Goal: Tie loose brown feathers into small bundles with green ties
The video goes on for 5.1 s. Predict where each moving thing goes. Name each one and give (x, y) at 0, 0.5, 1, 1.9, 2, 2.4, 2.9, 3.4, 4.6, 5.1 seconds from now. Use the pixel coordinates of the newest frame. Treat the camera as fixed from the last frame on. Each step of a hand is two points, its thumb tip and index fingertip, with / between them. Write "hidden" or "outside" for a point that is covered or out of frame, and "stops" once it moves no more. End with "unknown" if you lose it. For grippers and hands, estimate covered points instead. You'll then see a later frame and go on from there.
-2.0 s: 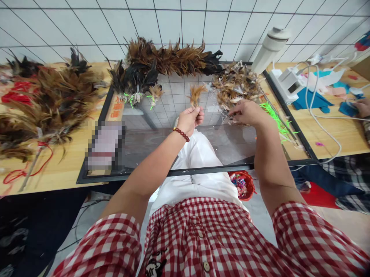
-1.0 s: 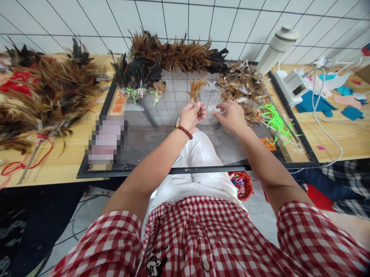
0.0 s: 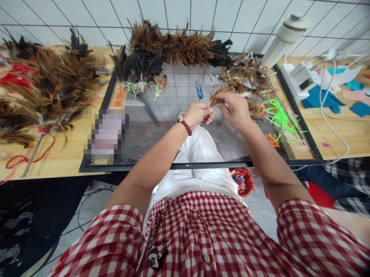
small brown feather bundle: (216, 99) (211, 88) (208, 87) (205, 90) (208, 91) (204, 87) (201, 87) (209, 94) (212, 92) (219, 96)
left hand: (216, 107)/(214, 111) (216, 101)/(215, 104) (210, 101)/(211, 103) (210, 100)/(210, 102) (212, 102)/(212, 104) (209, 99)/(209, 101) (205, 98)/(206, 100) (211, 103)/(214, 104) (216, 101)/(215, 105) (218, 104)/(214, 106)
right hand: (217, 103)/(213, 97) (211, 105)/(213, 86) (232, 117)/(226, 120) (214, 101)/(215, 105) (213, 102)/(212, 105) (239, 88)/(238, 87) (235, 106)/(230, 103) (225, 100)/(220, 99) (213, 103)/(217, 106) (223, 91)/(224, 100)

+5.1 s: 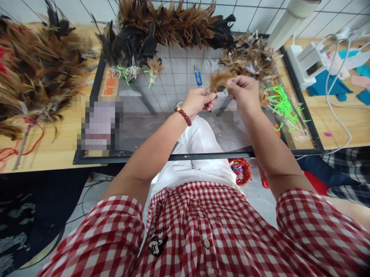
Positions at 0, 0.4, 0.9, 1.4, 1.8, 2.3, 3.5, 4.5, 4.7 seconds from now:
small brown feather bundle: (219, 82) (191, 62) (197, 67) (211, 75) (205, 73) (213, 80) (174, 60) (185, 66) (186, 65)
left hand: (217, 91)/(213, 93) (198, 71)/(199, 77) (206, 77)/(201, 83) (214, 90)/(210, 92) (211, 86)/(207, 89) (215, 92)/(212, 96) (186, 61)/(186, 74) (193, 77)/(192, 84) (193, 77)/(193, 84)
right hand: (223, 76)/(224, 86) (201, 112)/(205, 100) (213, 97)/(214, 99) (219, 89)/(219, 94) (212, 88)/(213, 91) (213, 91)/(217, 93) (244, 70)/(245, 69) (254, 72)/(254, 72) (234, 92)/(238, 96)

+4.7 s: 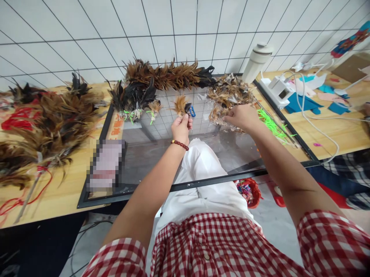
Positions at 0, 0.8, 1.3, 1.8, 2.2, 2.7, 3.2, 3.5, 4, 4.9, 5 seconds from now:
small brown feather bundle: (182, 105) (182, 105) (181, 105) (181, 108) (195, 111) (205, 111) (188, 106) (188, 107) (199, 108) stops
left hand: (189, 113)/(189, 118) (189, 111)/(188, 118) (190, 111)/(188, 118) (189, 109)/(189, 118) (201, 117)/(202, 121) (208, 121)/(206, 126) (195, 114)/(196, 118) (196, 113)/(196, 118) (205, 121)/(206, 123) (202, 122)/(206, 123) (203, 122)/(206, 124)
right hand: (225, 120)/(229, 122) (229, 122)/(229, 120) (231, 114)/(236, 112) (224, 110)/(235, 116) (203, 111)/(214, 116) (211, 102)/(212, 108) (217, 124)/(214, 123) (223, 105)/(223, 110) (209, 112)/(211, 115) (206, 121)/(208, 122) (204, 122)/(206, 122)

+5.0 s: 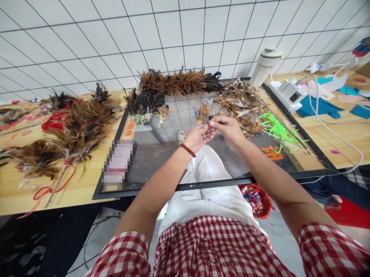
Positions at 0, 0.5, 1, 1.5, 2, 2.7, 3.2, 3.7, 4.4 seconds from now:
small brown feather bundle: (204, 113) (207, 114) (221, 120) (219, 122) (196, 114) (213, 116) (197, 110) (196, 111) (211, 116)
left hand: (208, 125)/(211, 126) (209, 125)/(211, 126) (223, 134)/(219, 137) (219, 135)/(219, 139) (205, 118)/(204, 123) (213, 125)/(212, 131) (203, 118)/(203, 123) (203, 116)/(203, 123) (218, 125)/(216, 129)
right hand: (208, 125)/(211, 125) (213, 119)/(215, 117) (212, 130)/(215, 129) (209, 129)/(214, 127) (234, 127)/(234, 128) (212, 125)/(212, 127) (228, 125)/(226, 124) unknown

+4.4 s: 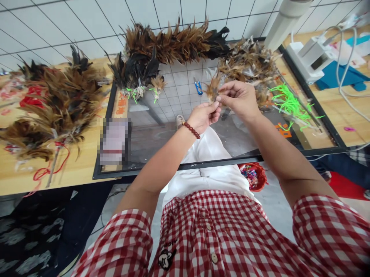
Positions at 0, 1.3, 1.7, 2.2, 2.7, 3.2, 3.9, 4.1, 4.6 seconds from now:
small brown feather bundle: (213, 88) (200, 84) (214, 89) (194, 84) (209, 84) (209, 82) (218, 87) (218, 89) (201, 80)
left hand: (222, 99)/(219, 104) (211, 93)/(211, 97) (221, 100)/(219, 104) (204, 94)/(205, 96) (217, 95)/(214, 100) (216, 95)/(215, 99) (221, 100)/(217, 106) (223, 102)/(219, 107) (212, 88)/(213, 96)
right hand: (215, 94)/(221, 89) (227, 88)/(232, 92) (214, 100)/(219, 101) (230, 108)/(227, 109) (230, 77)/(235, 87) (219, 100)/(222, 99) (214, 98)/(221, 104) (214, 99)/(217, 100) (225, 93)/(227, 78)

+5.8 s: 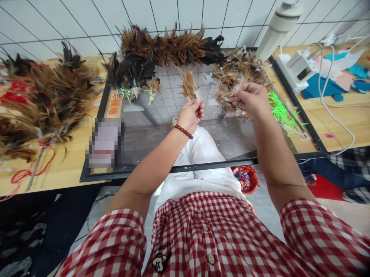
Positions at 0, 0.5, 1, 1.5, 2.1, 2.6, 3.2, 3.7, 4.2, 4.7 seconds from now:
small brown feather bundle: (190, 86) (203, 91) (197, 89) (193, 87) (202, 92) (213, 91) (194, 87) (204, 90) (215, 91) (193, 87)
left hand: (203, 94)/(202, 101) (211, 101)/(211, 107) (206, 100)/(206, 104) (201, 99)/(203, 102) (210, 103)/(210, 107) (217, 105)/(211, 110) (204, 95)/(204, 101) (210, 99)/(209, 105) (214, 107)/(212, 112) (201, 95)/(201, 100)
right hand: (229, 90)/(238, 94) (215, 99)/(220, 105) (234, 87)/(232, 90) (231, 104)/(232, 106) (217, 99)/(222, 102) (223, 92)/(228, 95) (222, 98)/(218, 98) (214, 109)/(215, 108) (215, 110)/(216, 113) unknown

